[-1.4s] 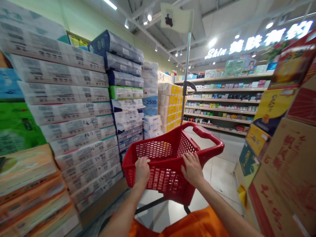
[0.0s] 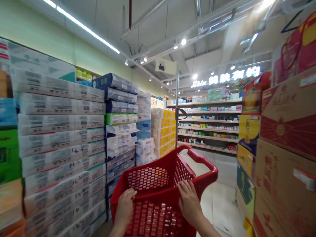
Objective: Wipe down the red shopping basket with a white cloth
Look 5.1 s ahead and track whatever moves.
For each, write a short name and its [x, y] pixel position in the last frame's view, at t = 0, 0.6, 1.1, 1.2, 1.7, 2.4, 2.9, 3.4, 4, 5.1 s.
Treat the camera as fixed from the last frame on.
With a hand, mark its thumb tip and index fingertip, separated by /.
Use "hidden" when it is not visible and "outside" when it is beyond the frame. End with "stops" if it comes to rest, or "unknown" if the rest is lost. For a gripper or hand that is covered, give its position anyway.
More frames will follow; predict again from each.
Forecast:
white cloth: [133, 194] [122, 196] [142, 193] [127, 195] [130, 194] [155, 190] [143, 189] [151, 191] [180, 185] [207, 169]
left hand: [134, 195]/[139, 191] [127, 196]/[131, 194] [141, 196]/[146, 191] [131, 195]/[135, 191] [134, 195]/[137, 190] [151, 193]/[155, 188] [140, 190]/[145, 184] [128, 216]/[133, 196] [132, 223]/[135, 197] [133, 223]/[136, 196]
right hand: [183, 197]/[176, 184] [184, 196]/[177, 185] [183, 196]/[178, 185] [182, 196]/[177, 185] [181, 196]/[177, 185] [181, 197]/[177, 184] [167, 201]/[163, 185] [153, 200]/[148, 192] [182, 189]/[176, 181] [201, 175]/[196, 169]

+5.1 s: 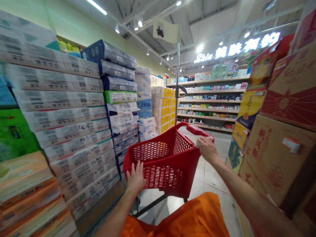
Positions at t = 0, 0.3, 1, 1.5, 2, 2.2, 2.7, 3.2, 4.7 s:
white cloth: [204, 140] [183, 149] [183, 149] [167, 155] [133, 164] [138, 163] [151, 159] [168, 154] [188, 144]
left hand: [142, 180]/[142, 163] [141, 180]/[142, 163] [139, 181]/[138, 164] [133, 182]/[130, 168] [123, 182]/[121, 168] [122, 183]/[120, 171] [124, 181]/[126, 167] [138, 176]/[142, 163] [151, 175]/[154, 161]
right hand: [198, 145]/[194, 141] [186, 154]/[179, 150] [180, 156]/[175, 151] [167, 161]/[162, 154] [132, 173]/[127, 167] [136, 169]/[131, 164] [146, 165]/[143, 162] [166, 161]/[161, 156] [184, 152]/[182, 146]

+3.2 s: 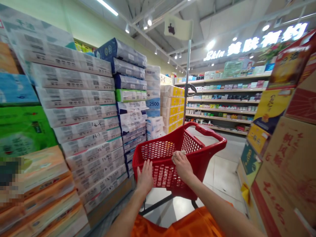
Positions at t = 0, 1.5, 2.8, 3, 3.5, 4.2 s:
white cloth: [178, 155] [200, 146] [157, 159] [144, 162] [140, 176] [145, 183]
left hand: [148, 176]/[151, 162] [161, 176]/[163, 161] [135, 178]/[137, 164] [133, 180]/[133, 166] [127, 194]/[128, 179] [145, 183]/[148, 182]
right hand: [176, 163]/[171, 156] [196, 154]/[193, 148] [156, 164]/[153, 160] [143, 167]/[139, 163] [141, 186]/[136, 182] [147, 185]/[142, 176]

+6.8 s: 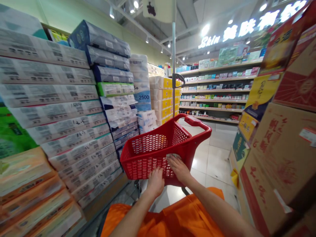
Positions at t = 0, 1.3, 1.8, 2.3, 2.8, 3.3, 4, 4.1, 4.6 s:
red shopping cart basket: [164, 150] [165, 153] [160, 154] [160, 154] [166, 153] [170, 148] stops
white cloth: [172, 157] [207, 135] [199, 131] [203, 131] [182, 141] [167, 151] [182, 160] [186, 160] [185, 159]
left hand: [162, 179]/[162, 169] [170, 175]/[170, 165] [152, 162]/[152, 151] [152, 167]/[152, 153] [143, 173]/[141, 158] [152, 180]/[148, 162] [153, 174]/[155, 160] stops
right hand: [173, 170]/[167, 164] [204, 149]/[196, 140] [192, 135]/[188, 132] [196, 137]/[191, 133] [180, 148]/[173, 142] [167, 158]/[162, 153] [180, 168]/[174, 161] [180, 166]/[174, 160] [177, 164]/[172, 157]

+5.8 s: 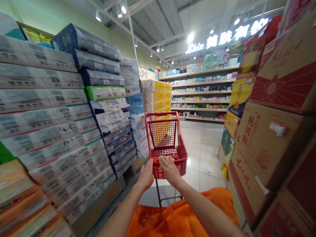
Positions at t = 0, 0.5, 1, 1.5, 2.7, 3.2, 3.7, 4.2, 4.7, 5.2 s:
white cloth: [168, 159] [177, 158] [162, 178] [178, 169] [169, 161] [170, 161] [169, 161] [169, 160] [196, 156] [195, 160]
left hand: [149, 176]/[152, 160] [149, 177]/[151, 161] [147, 189]/[150, 173] [159, 186]/[165, 171] [151, 174]/[155, 162] [154, 178]/[157, 162] [154, 177]/[156, 162] [155, 174]/[158, 161] [179, 179]/[178, 165] [170, 170]/[172, 154]
right hand: [166, 167]/[160, 160] [175, 165]/[168, 158] [161, 185]/[154, 181] [179, 179]/[171, 173] [168, 168]/[162, 161] [169, 168]/[162, 162] [168, 168]/[162, 161] [167, 167]/[161, 160] [194, 160]/[190, 156] [198, 161]/[191, 158]

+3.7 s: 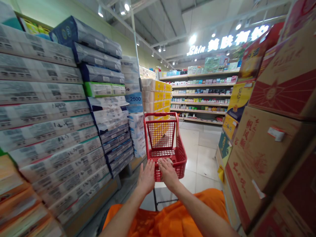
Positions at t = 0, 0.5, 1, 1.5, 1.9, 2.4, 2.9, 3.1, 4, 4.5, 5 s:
red shopping cart basket: [164, 147] [166, 147] [169, 150] [163, 151] [157, 154] [157, 158] stops
white cloth: [167, 161] [167, 161] [194, 158] [193, 161] [188, 162] [185, 155] [166, 157] [145, 151] [155, 152] [172, 153] [194, 154]
left hand: [151, 177]/[154, 162] [152, 174]/[156, 161] [176, 181]/[176, 166] [167, 171]/[170, 154] [152, 166]/[155, 150] [138, 162]/[142, 148] [134, 165]/[137, 150] [128, 163]/[131, 147] [121, 162]/[129, 146] [137, 164]/[141, 149] [146, 166]/[148, 151]
right hand: [166, 169]/[160, 162] [164, 168]/[159, 161] [192, 161]/[188, 157] [196, 162]/[189, 160] [190, 162]/[184, 160] [185, 158]/[179, 154] [165, 157]/[161, 150] [148, 154]/[145, 146] [155, 155]/[151, 148] [170, 156]/[165, 149] [191, 156]/[188, 150]

